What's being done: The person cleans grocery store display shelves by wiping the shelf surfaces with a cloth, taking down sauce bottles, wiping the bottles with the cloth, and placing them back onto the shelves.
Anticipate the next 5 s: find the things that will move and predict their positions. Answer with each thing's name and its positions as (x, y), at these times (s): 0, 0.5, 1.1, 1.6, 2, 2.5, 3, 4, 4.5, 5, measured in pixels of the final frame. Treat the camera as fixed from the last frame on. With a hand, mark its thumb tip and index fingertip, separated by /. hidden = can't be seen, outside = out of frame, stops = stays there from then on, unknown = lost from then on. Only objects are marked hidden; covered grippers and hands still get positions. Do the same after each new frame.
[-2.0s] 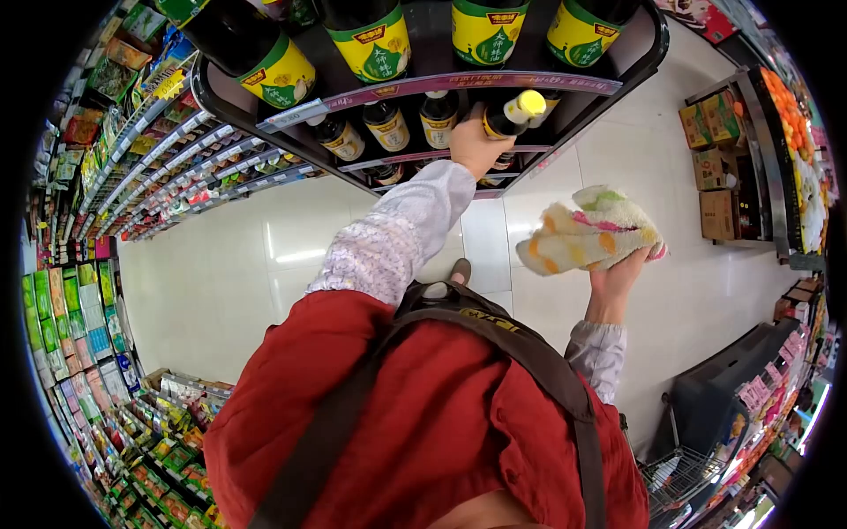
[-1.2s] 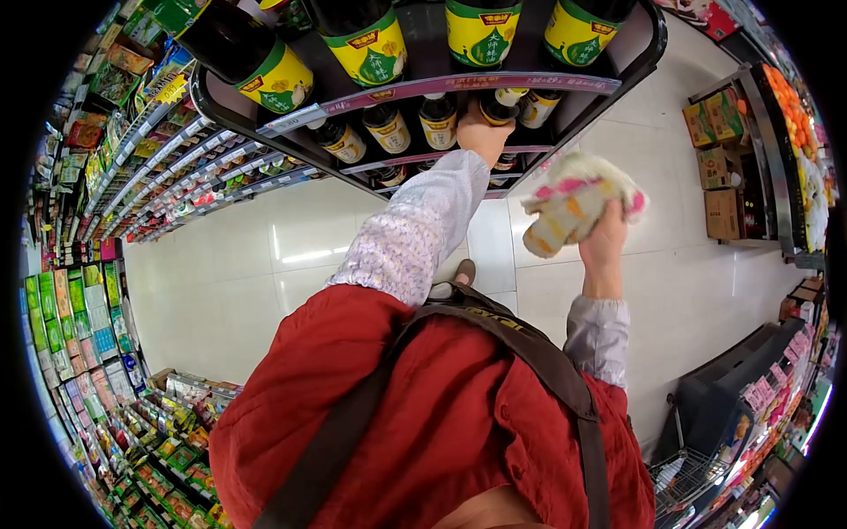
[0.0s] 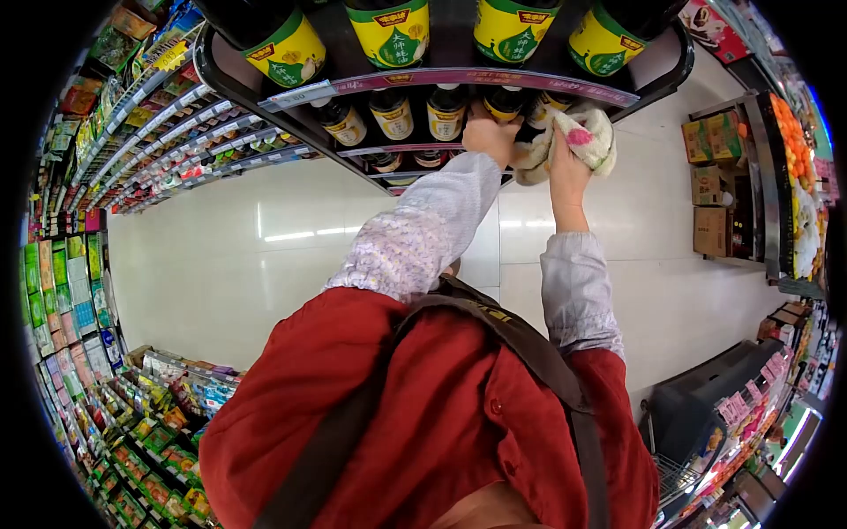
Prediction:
cream cloth with colorful stripes: (577, 140) (530, 127) (549, 119) (538, 122) (531, 123) (536, 117) (531, 117) (554, 139) (639, 204) (588, 192)
small soy sauce bottle with yellow-white label: (503, 102) (506, 100) (503, 101) (497, 101) (487, 99) (491, 100) (488, 105) stops
small soy sauce bottle with yellow-white label: (551, 107) hidden hidden hidden hidden (561, 103) (561, 104) (580, 140) (571, 206) (532, 211)
left hand: (515, 120)/(479, 101) (517, 127)/(480, 108) (510, 126)/(491, 122) (506, 121)/(482, 117) (502, 123)/(477, 119) (501, 127)/(485, 128) (498, 131)/(473, 129) (486, 139)/(467, 136) (548, 199)/(550, 176) (536, 256)/(519, 207)
right hand: (551, 125)/(558, 118) (546, 72)/(558, 78) (553, 108)/(547, 86) (529, 86)/(534, 80) (517, 84)/(523, 77) (519, 95)/(528, 89) (520, 94)/(529, 89) (555, 129)/(572, 123) (653, 202)/(659, 172) (570, 169)/(572, 159)

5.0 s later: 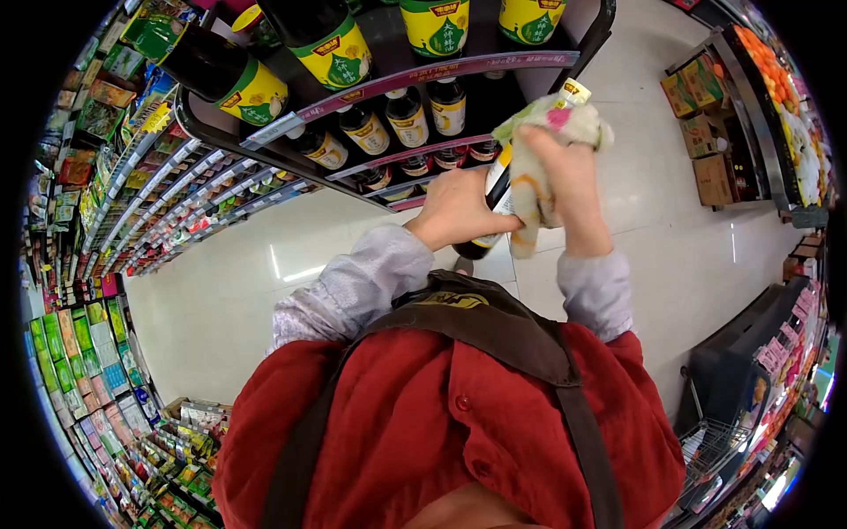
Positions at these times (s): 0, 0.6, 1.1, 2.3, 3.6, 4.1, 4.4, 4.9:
cream cloth with colorful stripes: (549, 152) (563, 168) (587, 194) (546, 110) (506, 77) (523, 98) (429, 182) (350, 242)
small soy sauce bottle with yellow-white label: (503, 185) (520, 190) (507, 201) (506, 105) (477, 106) (475, 101) (469, 96) (469, 96)
left hand: (517, 227)/(493, 186) (498, 239)/(492, 192) (489, 252)/(488, 200) (460, 208)/(452, 189) (424, 181)/(420, 173) (376, 159)/(367, 154) (435, 213)/(408, 167) (349, 256)/(343, 246)
right hand: (523, 134)/(526, 125) (606, 129)/(565, 109) (639, 148)/(614, 134) (514, 88)/(534, 83) (473, 58)/(498, 52) (491, 76)/(513, 72) (404, 199)/(413, 176) (338, 125)/(361, 112)

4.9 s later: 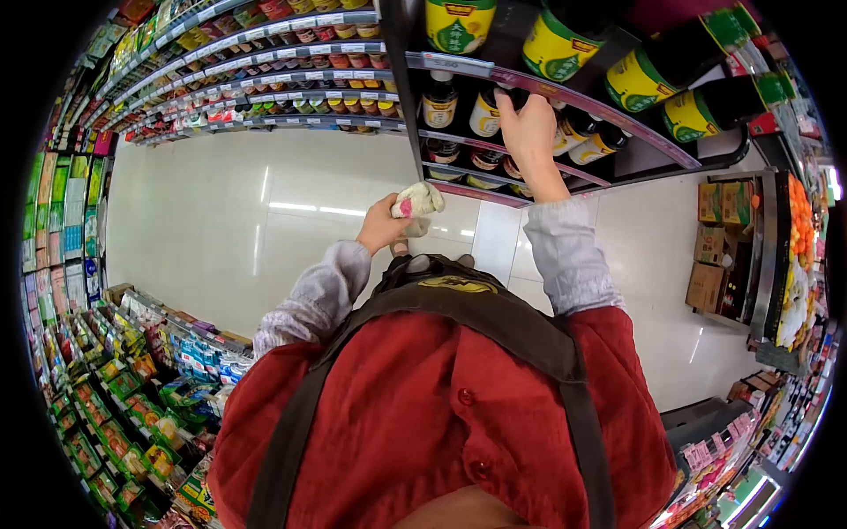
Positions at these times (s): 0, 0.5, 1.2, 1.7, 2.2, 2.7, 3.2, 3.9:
cream cloth with colorful stripes: (417, 205) (381, 210) (368, 208) (365, 213) (383, 199) (383, 208) (389, 211) (391, 213)
small soy sauce bottle with yellow-white label: (573, 131) (573, 131) (573, 131) (573, 131) (573, 131) (573, 131) (573, 131) (546, 129)
small soy sauce bottle with yellow-white label: (531, 123) (531, 123) (531, 123) (527, 122) (509, 120) stops
left hand: (412, 218)/(407, 205) (379, 219)/(373, 208) (365, 215)/(361, 204) (362, 221)/(356, 211) (381, 207)/(375, 196) (380, 215)/(375, 205) (387, 219)/(382, 207) (388, 223)/(382, 212)
right hand: (495, 98)/(516, 99) (484, 76)/(493, 80) (551, 98)/(567, 107) (542, 92)/(549, 98) (525, 87)/(530, 93) (524, 85)/(529, 90) (596, 119)/(611, 124) (564, 101)/(576, 103)

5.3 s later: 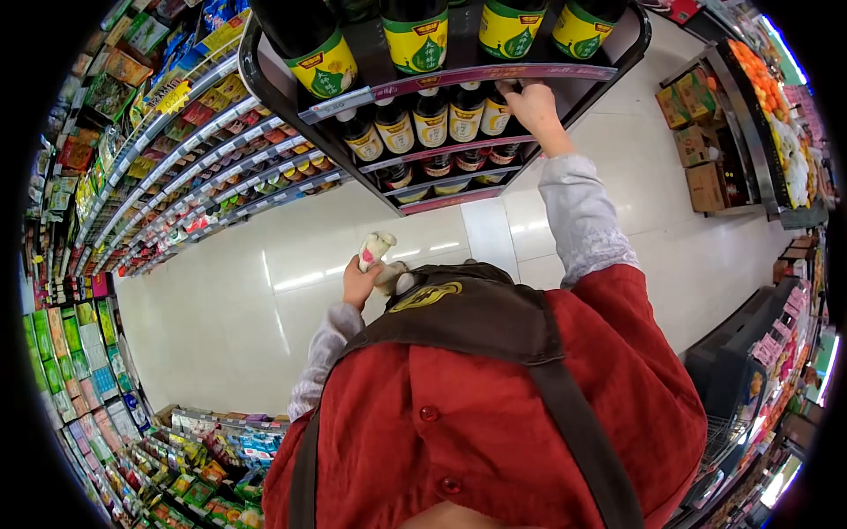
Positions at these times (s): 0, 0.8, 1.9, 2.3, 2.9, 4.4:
cream cloth with colorful stripes: (379, 257) (374, 263) (405, 245) (438, 220) (462, 239) (135, 347)
left hand: (379, 265)/(371, 258) (377, 273)/(369, 267) (407, 256)/(398, 247) (444, 225)/(435, 222) (426, 244)/(431, 249) (136, 349)/(135, 351)
right hand: (503, 80)/(514, 74) (536, 62)/(542, 60) (549, 79)/(556, 81) (520, 184)/(518, 194) (479, 239)/(487, 238) (148, 353)/(149, 351)

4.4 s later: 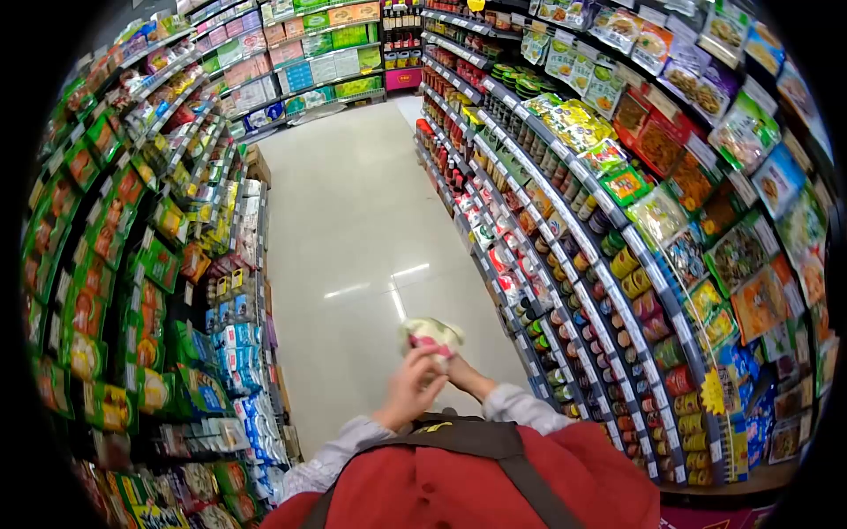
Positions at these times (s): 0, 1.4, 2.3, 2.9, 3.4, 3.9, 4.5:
cream cloth with colorful stripes: (431, 341) (345, 83) (382, 48) (414, 48) (425, 34) (426, 25) (426, 18)
left hand: (448, 384)/(442, 377) (296, 162)/(296, 165) (352, 62)/(355, 62) (392, 59)/(394, 63) (412, 52)/(412, 55) (416, 45)/(416, 47) (419, 40)/(418, 42)
right hand: (421, 366)/(416, 351) (355, 75)/(344, 78) (389, 43)/(384, 45) (422, 44)/(419, 45) (431, 31)/(427, 32) (431, 23)/(428, 24) (432, 14)/(428, 16)

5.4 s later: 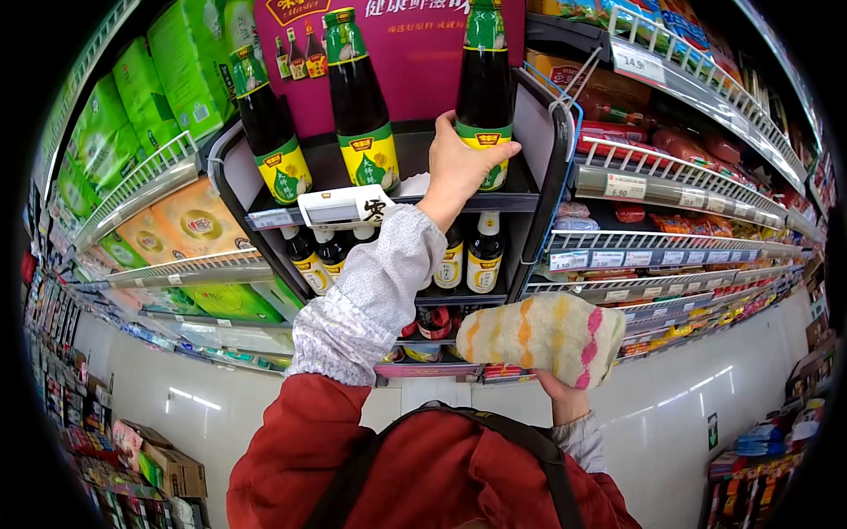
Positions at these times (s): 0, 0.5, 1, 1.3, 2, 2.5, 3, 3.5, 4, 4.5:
cream cloth with colorful stripes: (545, 337) (599, 302) (544, 297) (532, 321) (545, 306) (506, 266) (495, 165) (473, 139) (473, 149) (492, 158)
tall oyster sauce bottle with green-yellow label: (484, 101) (503, 84) (563, 266) (506, 346) (497, 345) (452, 323) (288, 284) (269, 288) (276, 289) (266, 298)
left hand: (512, 146)/(460, 117) (513, 146)/(462, 95) (517, 345)/(526, 279) (488, 387)/(529, 298) (460, 383)/(465, 328) (422, 380)/(422, 315) (322, 347)/(319, 295) (296, 339)/(295, 298) (301, 345)/(300, 299) (289, 347)/(289, 309)
right hand: (583, 335)/(558, 313) (613, 296)/(601, 263) (602, 291)/(601, 246) (592, 318)/(586, 273) (597, 296)/(595, 261) (521, 258)/(539, 219) (483, 178)/(490, 167) (479, 134)/(486, 136) (462, 142)/(461, 139) (497, 157)/(503, 158)

